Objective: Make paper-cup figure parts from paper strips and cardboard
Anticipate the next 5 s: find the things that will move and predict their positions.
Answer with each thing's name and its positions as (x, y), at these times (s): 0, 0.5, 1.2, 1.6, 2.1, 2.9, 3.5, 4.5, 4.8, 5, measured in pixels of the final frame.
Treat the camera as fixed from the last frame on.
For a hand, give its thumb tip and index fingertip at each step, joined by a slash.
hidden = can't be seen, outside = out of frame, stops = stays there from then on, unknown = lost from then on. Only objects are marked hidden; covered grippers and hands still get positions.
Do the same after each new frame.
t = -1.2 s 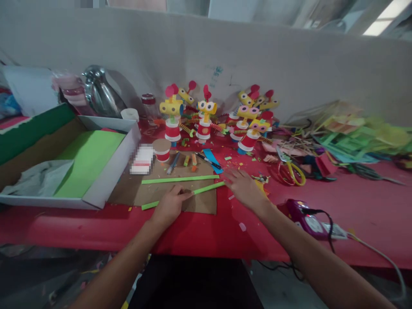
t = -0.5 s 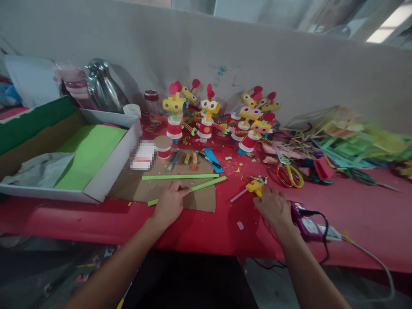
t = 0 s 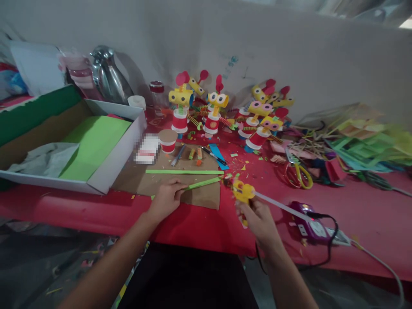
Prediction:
yellow hot glue gun: (243, 191) (222, 198) (252, 193) (246, 201) (218, 196) (215, 194) (224, 193) (240, 185) (229, 188) (230, 187)
green paper strip: (183, 189) (184, 187) (186, 188) (186, 188) (185, 187) (190, 185) stops
right hand: (236, 200)/(236, 203) (217, 203)/(211, 209) (244, 206)/(247, 201) (235, 205)/(233, 212) (211, 201)/(210, 211) (209, 199)/(210, 207) (217, 197)/(218, 207) (232, 189)/(233, 199) (224, 193)/(226, 204) (223, 193)/(224, 203)

